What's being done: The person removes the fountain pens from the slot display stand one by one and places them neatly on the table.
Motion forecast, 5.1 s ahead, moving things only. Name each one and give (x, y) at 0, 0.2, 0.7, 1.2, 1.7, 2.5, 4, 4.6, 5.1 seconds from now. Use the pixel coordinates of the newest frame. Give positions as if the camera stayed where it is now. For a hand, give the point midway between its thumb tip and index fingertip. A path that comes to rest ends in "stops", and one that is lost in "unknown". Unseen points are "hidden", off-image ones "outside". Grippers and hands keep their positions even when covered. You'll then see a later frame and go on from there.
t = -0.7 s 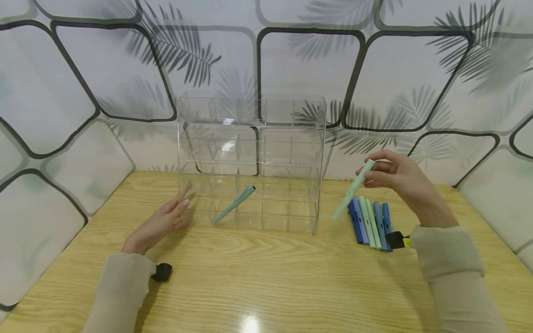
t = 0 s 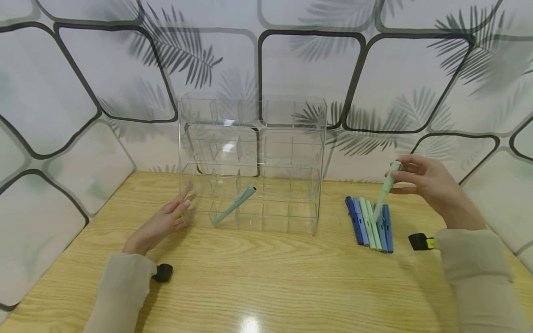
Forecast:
mint green fountain pen: (386, 192) (391, 195) (403, 204) (400, 225) (395, 229) stops
right hand: (389, 171) (395, 171) (402, 178) (399, 197) (400, 205) (371, 175) (287, 187) (266, 195) (260, 195)

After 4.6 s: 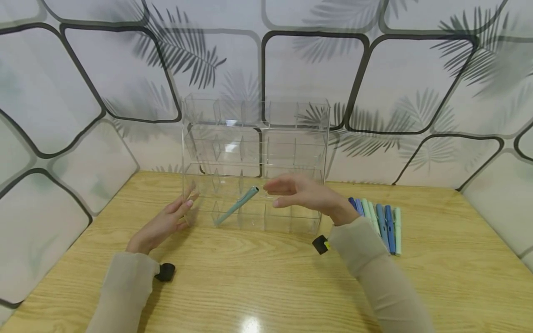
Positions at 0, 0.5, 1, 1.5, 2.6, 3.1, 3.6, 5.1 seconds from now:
teal fountain pen: (237, 205) (237, 207) (237, 210) (241, 205) (272, 193) (287, 192) (313, 192) (383, 206)
right hand: (269, 195) (263, 195) (246, 206) (251, 201) (284, 188) (303, 183) (324, 177) (387, 179)

